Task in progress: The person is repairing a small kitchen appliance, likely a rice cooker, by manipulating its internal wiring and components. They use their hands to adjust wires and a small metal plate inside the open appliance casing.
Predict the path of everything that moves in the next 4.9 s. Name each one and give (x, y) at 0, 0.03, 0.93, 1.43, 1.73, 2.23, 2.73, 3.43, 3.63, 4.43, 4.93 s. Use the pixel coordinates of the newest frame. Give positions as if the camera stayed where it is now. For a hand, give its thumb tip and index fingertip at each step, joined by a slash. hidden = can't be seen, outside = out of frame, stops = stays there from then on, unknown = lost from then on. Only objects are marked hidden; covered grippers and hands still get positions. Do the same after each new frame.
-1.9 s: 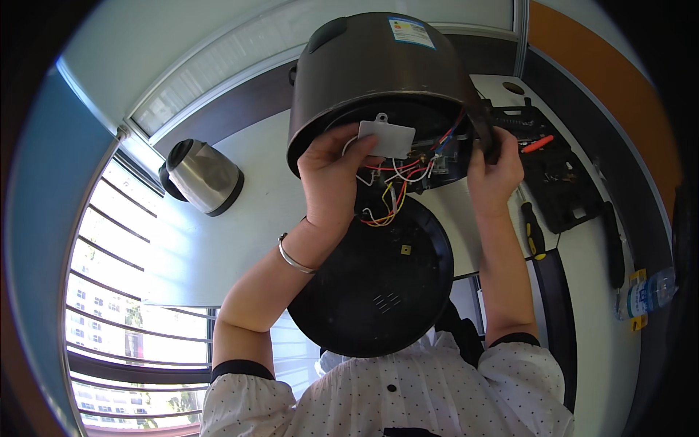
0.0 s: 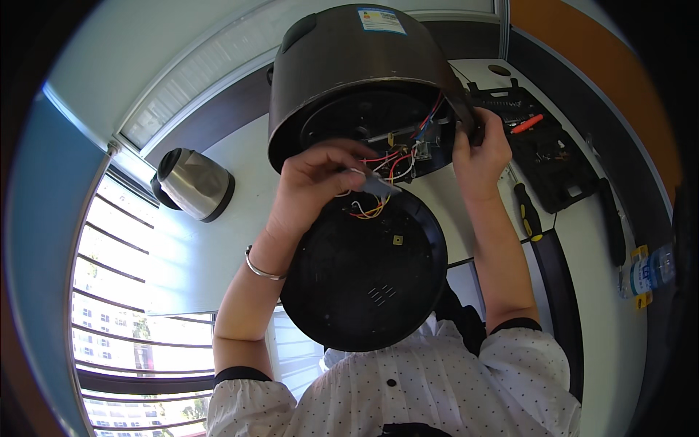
small gray metal plate: (378, 186) (381, 191) (375, 161) (376, 166) (382, 211) (387, 233) stops
bundle of colored wires with terminals: (393, 166) (393, 166) (393, 157) (398, 160) (393, 163) (392, 162) (376, 168) (390, 160) (391, 159) (403, 147) (408, 150)
left hand: (355, 170)/(357, 161) (360, 174)/(364, 165) (365, 144)/(367, 128) (368, 149)/(371, 137) (367, 206)/(373, 197) (386, 238)/(392, 227) (403, 173)/(392, 148) (414, 164)/(407, 130) (419, 168)/(409, 131) (407, 150)/(402, 136) (394, 149)/(388, 138)
right hand: (462, 122)/(472, 110) (462, 121)/(472, 109) (460, 126)/(472, 111) (460, 125)/(472, 112) (462, 123)/(473, 111) (462, 123)/(472, 110) (447, 132)/(461, 112) (449, 129)/(467, 111) (448, 128)/(466, 111) (458, 122)/(471, 102) (461, 120)/(472, 102)

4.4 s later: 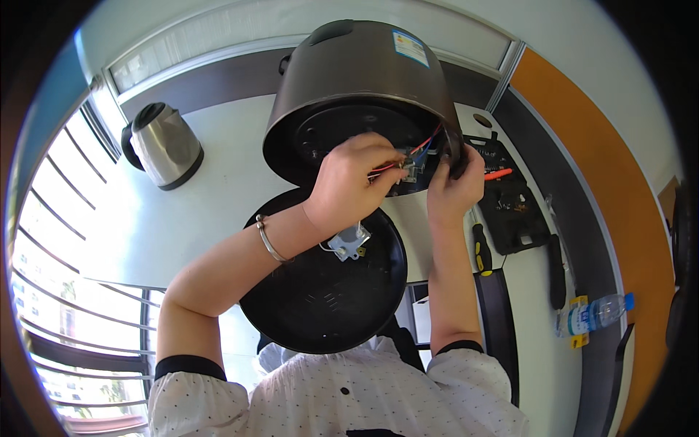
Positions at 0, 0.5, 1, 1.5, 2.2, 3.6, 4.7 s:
dark metallic rice cooker body: (364, 104) (363, 102) (369, 104) (377, 109) (380, 109) (375, 107) (363, 103)
small gray metal plate: (349, 241) (349, 241) (349, 241) (349, 241) (349, 241) (349, 241) (361, 231)
bundle of colored wires with terminals: (388, 167) (389, 171) (389, 169) (381, 174) (382, 178) (385, 174) (375, 176)
left hand: (397, 172)/(397, 157) (385, 167)/(382, 155) (384, 174)/(383, 171) (380, 166)/(377, 162) (386, 171)/(382, 171) (376, 162)/(378, 156) (344, 257)/(345, 244)

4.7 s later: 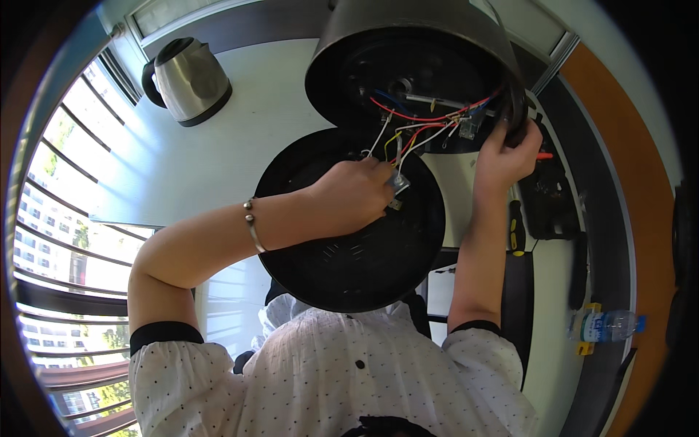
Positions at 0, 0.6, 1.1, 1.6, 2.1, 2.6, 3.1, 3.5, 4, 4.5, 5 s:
dark metallic rice cooker body: (415, 52) (417, 51) (414, 51) (430, 57) (419, 54) (415, 52) (414, 51) (416, 51) (415, 51) (424, 51) (438, 58)
small gray metal plate: (398, 184) (406, 117) (419, 85) (406, 80) (432, 85) (432, 85) (429, 83) (429, 84) (432, 83) (434, 85) (406, 82)
left hand: (375, 210)/(378, 195) (386, 104)/(386, 97) (404, 87)/(404, 64) (396, 81)/(394, 58) (416, 80)/(400, 61) (419, 83)/(398, 63) (418, 81)/(392, 61) (424, 76)/(391, 65) (430, 72)/(398, 62) (433, 76)/(412, 26) (408, 71)/(385, 20)
right hand: (503, 118)/(521, 116) (502, 122)/(519, 118) (499, 122)/(516, 116) (484, 126)/(508, 116) (495, 126)/(514, 117) (496, 124)/(514, 117) (496, 123)/(514, 117) (499, 119)/(514, 117) (497, 121)/(515, 115) (494, 122)/(514, 117) (483, 120)/(511, 115)

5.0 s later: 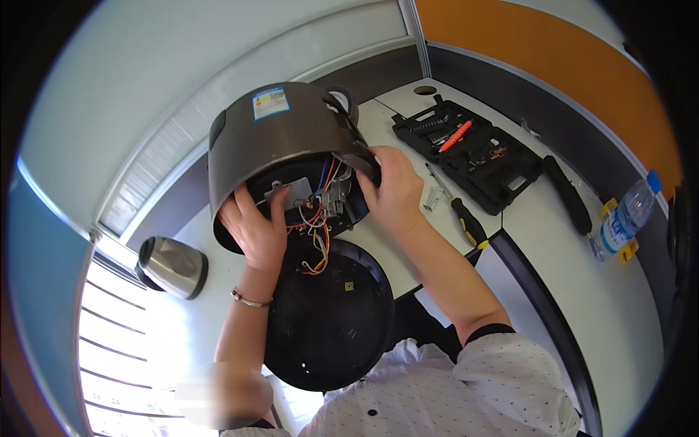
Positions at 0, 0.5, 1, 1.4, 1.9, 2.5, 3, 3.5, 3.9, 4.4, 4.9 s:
small gray metal plate: (291, 193) (283, 195) (284, 196) (288, 197) (289, 240) hidden hidden (295, 270) stops
bundle of colored wires with terminals: (315, 223) (315, 223) (315, 223) (315, 223) (315, 223) (318, 216) (330, 209) (336, 203) (337, 196) (341, 191) (329, 209)
left hand: (282, 188)/(237, 170) (277, 189)/(231, 172) (282, 190)/(229, 171) (283, 193)/(237, 170) (287, 232)/(271, 201) (316, 222)/(289, 192) (334, 228)/(321, 202) (346, 217)/(330, 205) (350, 205)/(338, 193) (360, 203)/(341, 195) (354, 209)/(340, 195)
right hand: (362, 170)/(373, 149) (357, 179)/(369, 149) (360, 178)/(368, 147) (364, 172)/(372, 141) (366, 169)/(373, 140) (372, 165)/(378, 140) (377, 159)/(388, 137) (381, 153)/(393, 139) (378, 155)/(390, 139) (381, 152)/(392, 136) (372, 168)/(383, 143)

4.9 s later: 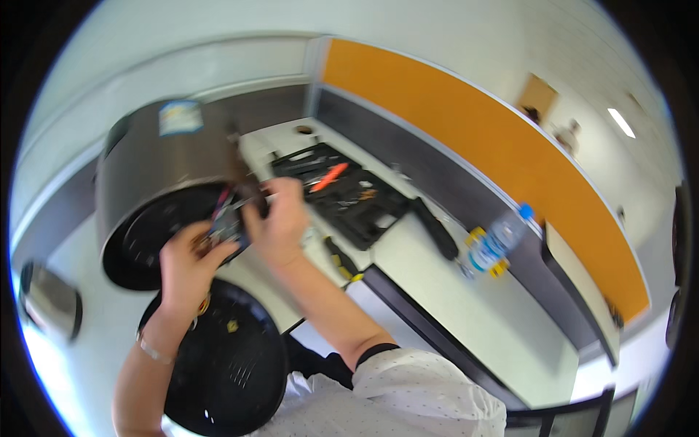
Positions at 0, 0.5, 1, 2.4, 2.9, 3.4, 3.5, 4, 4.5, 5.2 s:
dark metallic rice cooker body: (175, 192) (168, 193) (173, 186) (166, 198) (178, 191) (170, 188) (166, 190) (167, 191) (181, 180) (179, 185)
bundle of colored wires with terminals: (208, 245) (199, 255) (199, 262) stops
left hand: (233, 246)/(220, 230) (206, 274)/(192, 231) (149, 378)/(110, 338) (108, 375)/(83, 356) (111, 361)/(100, 345) (117, 355)/(114, 343) (116, 355)/(114, 344) (114, 350)/(115, 342) (129, 353)/(128, 342) (136, 347)/(129, 333)
right hand: (253, 204)/(269, 181) (248, 203)/(261, 176) (257, 188)/(275, 170) (243, 198)/(257, 181) (243, 206)/(261, 182) (255, 196)/(270, 175) (252, 197)/(267, 175) (253, 190)/(268, 176) (264, 181)/(280, 170) (262, 191)/(277, 175)

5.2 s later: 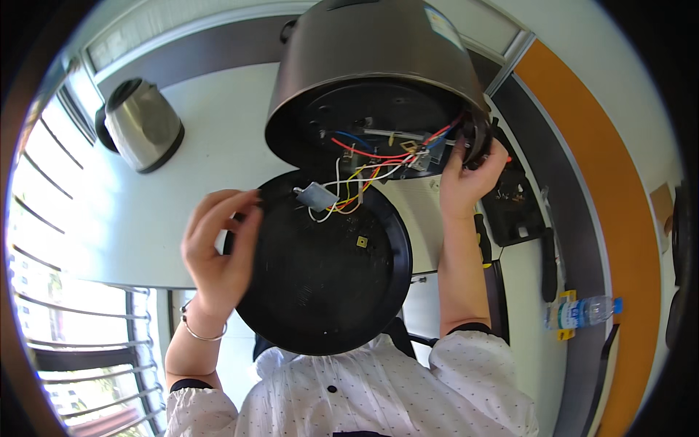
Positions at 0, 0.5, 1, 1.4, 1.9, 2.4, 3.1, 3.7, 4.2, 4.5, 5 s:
dark metallic rice cooker body: (377, 83) (389, 85) (442, 93) (431, 88) (427, 86) (431, 89) (410, 87) (393, 85) (388, 84) stops
bundle of colored wires with terminals: (377, 165) (408, 156) (446, 187) (446, 187) (446, 187) (446, 187) (446, 187) (399, 171) (398, 159) (396, 156) (384, 155)
left hand: (247, 213)/(251, 195) (437, 161)/(441, 122) (474, 136)/(463, 136) (451, 136)/(442, 139) (446, 129)/(442, 126) (455, 134)/(450, 135) (464, 150)/(457, 140) (395, 162)/(391, 139) (406, 129)/(400, 122) (399, 126)/(394, 117) (382, 112)/(374, 102)
right hand: (459, 139)/(481, 136) (435, 149)/(465, 133) (446, 145)/(466, 131) (445, 144)/(463, 129) (432, 147)/(468, 128) (447, 141)/(470, 125) (449, 145)/(475, 130) stops

